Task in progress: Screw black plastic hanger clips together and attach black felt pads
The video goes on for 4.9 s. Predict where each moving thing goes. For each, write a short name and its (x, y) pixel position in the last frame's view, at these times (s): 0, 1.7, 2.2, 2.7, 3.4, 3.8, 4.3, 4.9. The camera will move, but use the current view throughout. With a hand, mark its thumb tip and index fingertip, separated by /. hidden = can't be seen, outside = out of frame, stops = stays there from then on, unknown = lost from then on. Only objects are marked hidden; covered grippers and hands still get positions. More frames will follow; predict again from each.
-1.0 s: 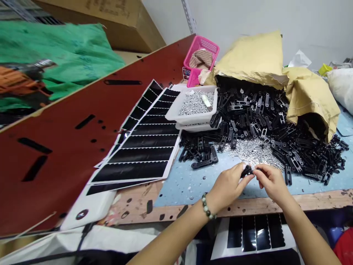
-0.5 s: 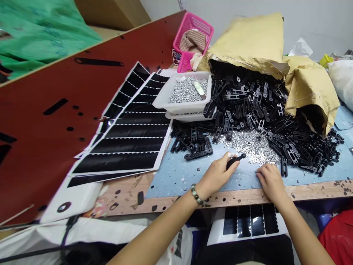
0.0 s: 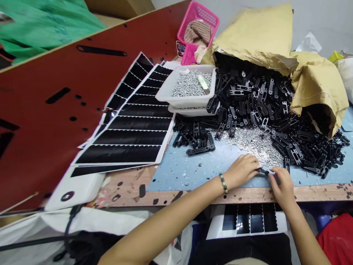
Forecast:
black plastic hanger clip: (263, 172) (239, 180) stops
black plastic hanger clip: hidden (236, 139) (198, 166) (105, 234) (234, 152) (242, 154) (240, 160) (240, 159)
left hand: (258, 172)/(259, 171) (246, 145)/(248, 144) unknown
right hand: (272, 176)/(269, 170) (277, 131)/(273, 131) unknown

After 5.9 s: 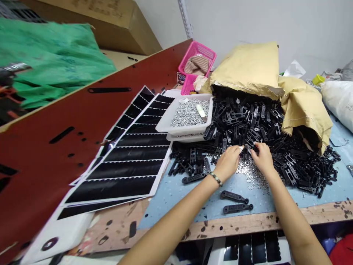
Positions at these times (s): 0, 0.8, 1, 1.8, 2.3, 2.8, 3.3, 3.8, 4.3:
black plastic hanger clip: (247, 148) (252, 156) (251, 159) (249, 173) (246, 178) (248, 184) (241, 194) stops
left hand: (238, 156)/(246, 149) (250, 162)/(252, 155) (253, 163)/(254, 159) (253, 177)/(251, 177) (246, 181)/(245, 181) (246, 183)/(249, 184) (241, 192)/(244, 191) (251, 168)/(255, 162) (250, 162)/(251, 162)
right hand: (253, 151)/(253, 145) (287, 149)/(286, 145) (288, 147)/(287, 142) (255, 174)/(254, 171) (255, 189)/(257, 187) (255, 189)/(250, 185) (255, 175)/(254, 170) (277, 157)/(274, 150) (290, 146)/(288, 141)

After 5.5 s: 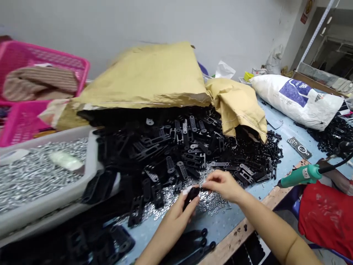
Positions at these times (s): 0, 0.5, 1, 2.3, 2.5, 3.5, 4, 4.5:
black plastic hanger clip: (191, 196) (192, 206) (184, 215) (173, 224) (198, 219) (190, 238) stops
black plastic hanger clip: hidden hidden hidden hidden hidden (199, 180) (193, 194) (195, 197)
left hand: (201, 196)/(200, 187) (202, 206)/(200, 198) (200, 217)/(199, 206) (178, 220)/(179, 225) (198, 219)/(199, 221) (190, 201)/(196, 188) (197, 194)/(200, 189) (199, 202)/(196, 201)
right hand: (203, 182)/(206, 185) (190, 197)/(195, 191) (204, 208)/(202, 206) (206, 217)/(209, 218) (211, 217)/(212, 209) (209, 183)/(204, 182) (237, 153)/(234, 152) (199, 197)/(198, 196)

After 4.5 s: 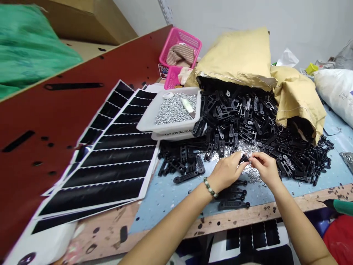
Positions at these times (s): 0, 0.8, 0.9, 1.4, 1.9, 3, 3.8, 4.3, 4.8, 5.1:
black plastic hanger clip: (244, 158) (227, 168) (234, 170) (237, 176) (234, 179) (232, 182) stops
left hand: (247, 163)/(244, 161) (232, 168)/(233, 168) (236, 171)/(237, 172) (236, 173)/(240, 174) (234, 176)/(239, 178) (256, 149)/(258, 150) (237, 185)/(237, 189) (240, 184)/(241, 189) (238, 185)/(240, 187) (252, 162)/(254, 162)
right hand: (249, 159)/(247, 158) (246, 172)/(246, 169) (251, 173)/(249, 171) (247, 177)/(242, 174) (243, 205)/(244, 185) (265, 165)/(262, 164) (241, 181)/(239, 183) (260, 158)/(257, 155) (258, 154)/(257, 156) (264, 157)/(263, 154)

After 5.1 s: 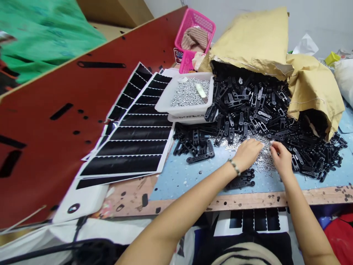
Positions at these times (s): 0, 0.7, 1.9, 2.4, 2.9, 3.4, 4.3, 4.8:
left hand: (258, 152)/(261, 152) (242, 158)/(245, 159) (243, 183)/(246, 181) (243, 148)/(243, 151) (250, 148)/(249, 151) (247, 144)/(249, 142) (240, 189)/(244, 167) (238, 188)/(240, 165)
right hand: (271, 148)/(270, 145) (249, 177)/(245, 179) (249, 149)/(247, 148) (262, 147)/(258, 149) (269, 157)/(266, 154) (251, 188)/(249, 189) (250, 189)/(250, 191) (253, 190)/(256, 187)

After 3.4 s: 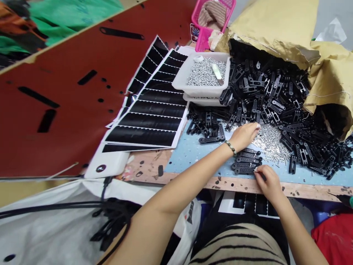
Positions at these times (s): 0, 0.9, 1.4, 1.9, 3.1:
green electric screwdriver: (349, 201) (349, 201) (349, 201) (346, 191) (316, 153)
left hand: (258, 131)/(260, 130) (246, 173)/(252, 153) (245, 172)/(249, 150) (250, 175)/(250, 148) (251, 173)/(250, 150)
right hand: (257, 173)/(255, 174) (257, 175)/(255, 176) (260, 175)/(262, 173) outside (273, 151)/(275, 147)

